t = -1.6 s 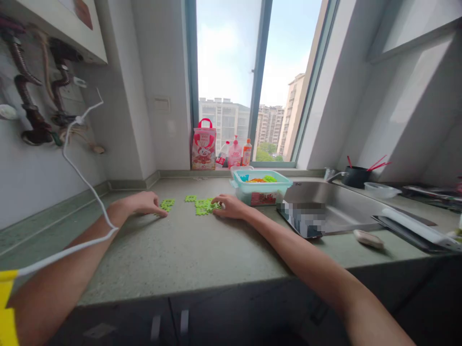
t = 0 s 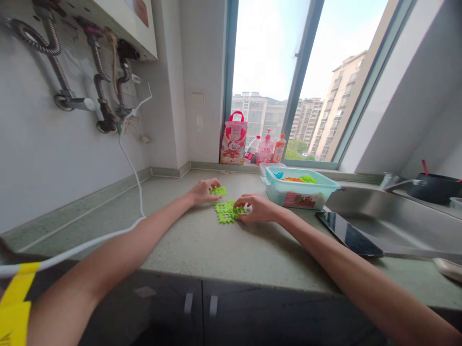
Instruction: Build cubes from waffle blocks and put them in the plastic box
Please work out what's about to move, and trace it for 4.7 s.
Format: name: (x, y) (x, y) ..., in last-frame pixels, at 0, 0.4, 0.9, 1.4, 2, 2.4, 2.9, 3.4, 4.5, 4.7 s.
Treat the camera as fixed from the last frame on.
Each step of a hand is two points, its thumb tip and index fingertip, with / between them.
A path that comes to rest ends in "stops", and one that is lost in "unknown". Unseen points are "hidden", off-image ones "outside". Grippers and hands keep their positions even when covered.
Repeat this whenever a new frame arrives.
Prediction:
pair of green waffle blocks: (238, 210) (233, 215) (236, 204) (238, 205) (238, 190) (240, 187) (241, 206) (241, 210) (247, 203) (246, 203)
pair of green waffle blocks: (225, 212) (219, 219) stops
left hand: (220, 198)/(220, 188) (222, 200)/(223, 192) (223, 202)/(223, 194) (223, 203)/(222, 194) (223, 205)/(225, 191) (225, 205)/(227, 194) (223, 204)/(223, 197) (223, 205)/(225, 199) (222, 204)/(220, 199) (222, 203)/(220, 198)
right hand: (240, 217)/(233, 209) (236, 222)/(228, 213) (238, 210)/(233, 202) (241, 211)/(235, 205) (245, 191)/(241, 185) (246, 190)/(243, 182) (242, 211)/(238, 205) (241, 213)/(238, 209) (239, 209)/(235, 202) (239, 204)/(235, 203)

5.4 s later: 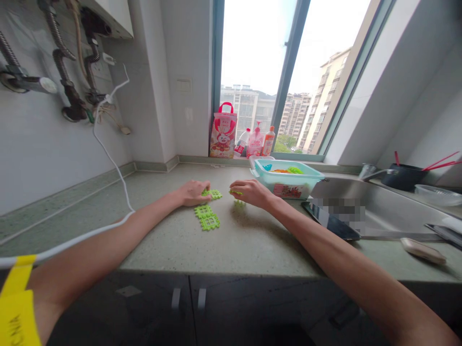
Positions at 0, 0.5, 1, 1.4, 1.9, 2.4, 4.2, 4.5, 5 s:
green waffle block: (216, 194) (216, 194) (216, 194) (214, 195) (215, 195) (280, 147) hidden hidden hidden
pair of green waffle blocks: (238, 196) (290, 161) hidden hidden hidden hidden hidden hidden hidden
left hand: (211, 197)/(208, 192) (211, 198)/(208, 194) (211, 196)/(209, 193) (212, 197)/(213, 189) (213, 197)/(215, 189) (201, 190)/(210, 186) unknown
right hand: (233, 193)/(229, 195) (288, 153)/(287, 150) (283, 160)/(287, 152) (224, 203)/(217, 199) (220, 204)/(215, 185) (273, 155)/(275, 144) (281, 165)/(281, 158) stops

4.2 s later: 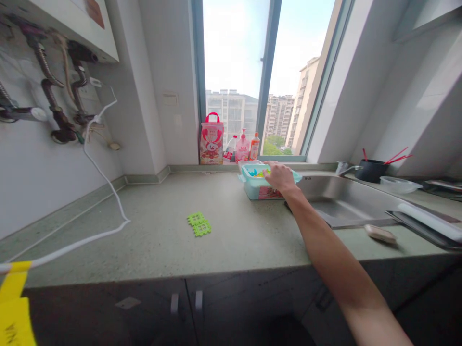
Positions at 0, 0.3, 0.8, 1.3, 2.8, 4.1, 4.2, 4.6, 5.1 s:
pair of green waffle blocks: (199, 224) (199, 224) (199, 224) (198, 225) (214, 214) (261, 175) hidden hidden hidden
light turquoise plastic box: (267, 184) (267, 184) (267, 184) (267, 184) (267, 184) (267, 184) (267, 184) (269, 183) (244, 187)
right hand: (264, 170)/(265, 164) (263, 171)/(263, 164) (263, 171)/(262, 165) (201, 227)/(193, 214) (210, 221)/(204, 213) (260, 169)/(262, 171) (264, 166)/(267, 167) (276, 169)/(282, 167) (257, 170)/(259, 165)

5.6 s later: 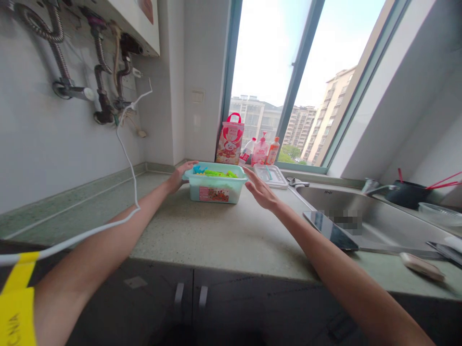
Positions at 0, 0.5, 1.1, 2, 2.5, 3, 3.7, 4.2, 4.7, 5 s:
light turquoise plastic box: (216, 185) (215, 184) (221, 193) stops
white box lid with turquoise handle: (271, 176) (271, 176) (259, 175) (281, 130) (224, 167) (226, 171) (225, 173) (226, 173) (226, 178) (227, 177)
left hand: (194, 165)/(199, 162) (193, 167)/(199, 163) (193, 168)/(198, 165) (195, 169)/(203, 166) (193, 160)/(204, 164) (200, 169)/(208, 165) (195, 157)/(208, 162) (193, 155)/(209, 160) (203, 169)/(206, 173) (202, 166)/(204, 167)
right hand: (245, 183)/(242, 168) (259, 190)/(264, 178) (259, 182)/(266, 179) (269, 175)/(274, 160) (254, 180)/(243, 183) (250, 183)/(242, 184) (246, 184)/(243, 186) (246, 184)/(246, 188) (252, 179)/(243, 184) (260, 178)/(245, 184)

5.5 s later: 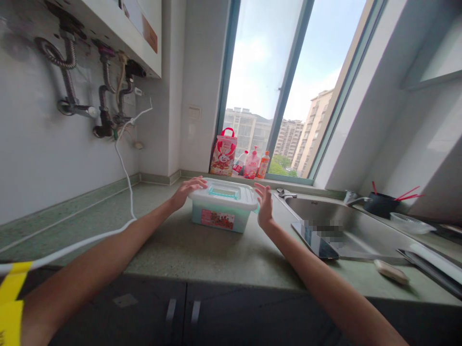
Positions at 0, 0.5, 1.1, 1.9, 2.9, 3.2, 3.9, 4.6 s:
light turquoise plastic box: (221, 210) (221, 210) (223, 211) (269, 196) (270, 195) (270, 195) (270, 195) (242, 196)
white box lid with turquoise handle: (224, 192) (224, 194) (227, 191) (270, 183) (272, 182) (272, 182) (272, 182) (245, 182)
left hand: (199, 187)/(207, 189) (198, 181)/(206, 191) (196, 182)/(200, 178) (202, 193)/(200, 192) (205, 207)/(203, 200) stops
right hand: (270, 188)/(253, 185) (259, 190)/(241, 195) (255, 201)/(241, 196) (261, 188)/(264, 186) (232, 215)/(231, 208) (233, 215)/(230, 208) (261, 190)/(271, 176) (254, 195)/(257, 191)

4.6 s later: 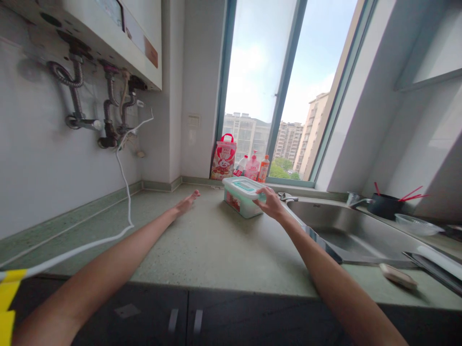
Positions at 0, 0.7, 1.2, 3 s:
light turquoise plastic box: (242, 201) (217, 213) (218, 215) (222, 220)
white box lid with turquoise handle: (245, 186) (219, 196) (220, 197) (224, 200)
right hand: (254, 199)/(257, 195) (254, 205)/(246, 193) (249, 204)/(247, 203) (243, 204)/(235, 197)

